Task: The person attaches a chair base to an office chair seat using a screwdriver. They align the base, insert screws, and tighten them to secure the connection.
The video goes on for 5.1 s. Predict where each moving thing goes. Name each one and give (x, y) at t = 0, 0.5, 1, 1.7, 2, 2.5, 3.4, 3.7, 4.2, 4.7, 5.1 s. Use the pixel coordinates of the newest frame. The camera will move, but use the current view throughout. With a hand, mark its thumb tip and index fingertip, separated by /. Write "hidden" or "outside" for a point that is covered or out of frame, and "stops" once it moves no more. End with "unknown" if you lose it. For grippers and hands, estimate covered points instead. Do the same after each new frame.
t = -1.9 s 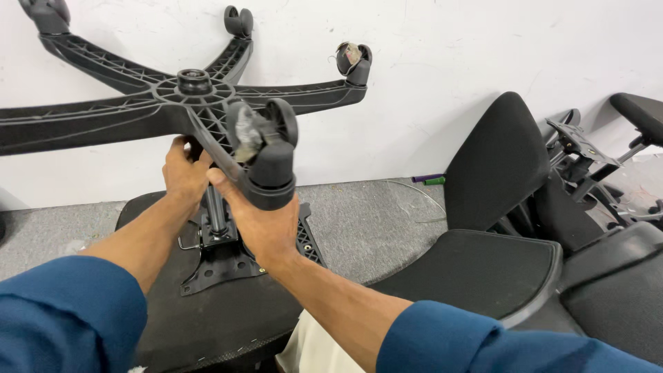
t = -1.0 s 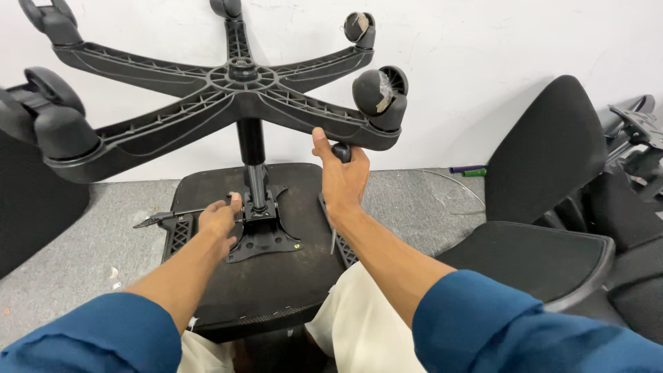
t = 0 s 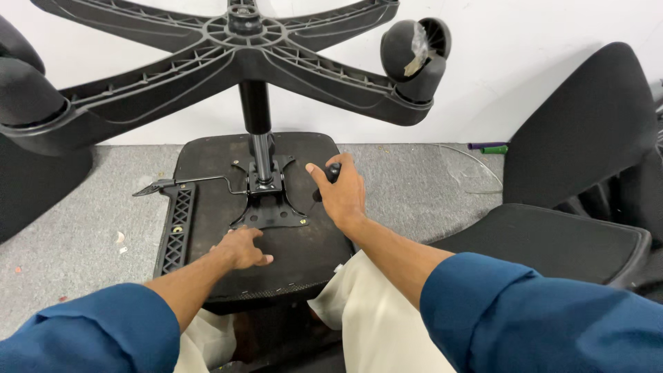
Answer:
right hand: (307, 165)/(329, 167) (306, 168)/(326, 172) (307, 171)/(325, 173) (316, 176)/(327, 163) (314, 172)/(325, 161) (322, 176)/(333, 165) (319, 177)/(329, 165) (320, 179)/(328, 167) stops

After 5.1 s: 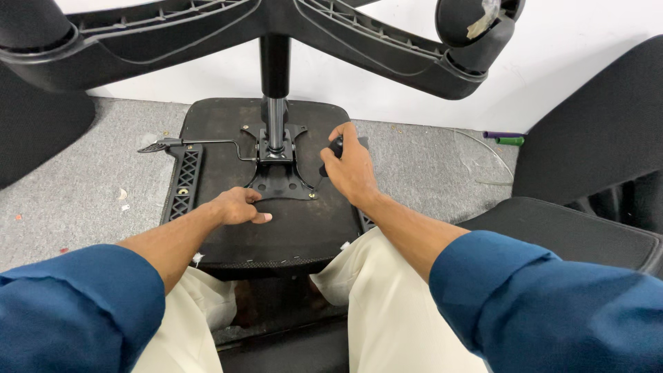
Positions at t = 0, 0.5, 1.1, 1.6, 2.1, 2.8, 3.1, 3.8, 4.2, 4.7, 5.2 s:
black-handled screwdriver: (326, 167) (324, 162) (325, 163) (309, 153) (321, 151) (446, 187) (606, 316) outside outside hidden hidden
left hand: (267, 220)/(255, 196) (266, 218)/(255, 195) (267, 216)/(254, 194) (265, 219)/(252, 196) (264, 218)/(251, 195) (395, 144)/(392, 144) (510, 256)/(506, 254) (533, 339)/(522, 329) (445, 217)/(441, 210) (4, 271)/(15, 254) outside
right hand: (327, 152)/(336, 139) (322, 142)/(329, 135) (324, 138)/(336, 135) (301, 141)/(310, 130) (320, 136)/(333, 126) (441, 181)/(440, 186) (561, 307)/(562, 321) outside (488, 220)/(499, 218) (41, 281)/(51, 257) outside

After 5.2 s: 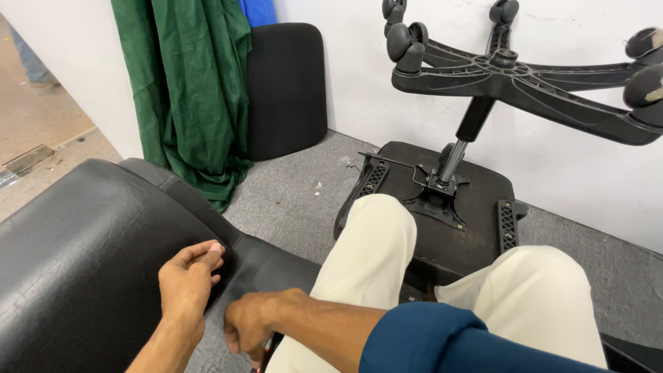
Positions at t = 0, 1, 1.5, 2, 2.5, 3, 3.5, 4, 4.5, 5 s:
red and black screwdriver: (265, 356) (283, 227) (445, 193) (478, 212) (475, 215) (473, 216) (475, 214) stops
left hand: (215, 250)/(217, 247) (296, 197)/(303, 217) (444, 171)/(449, 186) (441, 196)/(433, 201) (415, 256)/(407, 239) (414, 253)/(405, 245) (420, 245)/(408, 240) (427, 211)/(416, 211) (418, 201)/(412, 204) (419, 206)/(411, 209)
right hand: (259, 358)/(240, 349) (303, 197)/(303, 191) (469, 175)/(455, 201) (482, 206)/(487, 204) (482, 205)/(492, 201) (479, 207)/(489, 203) (478, 206)/(490, 200) (475, 202)/(491, 201) (478, 206)/(491, 196) (479, 203)/(491, 195)

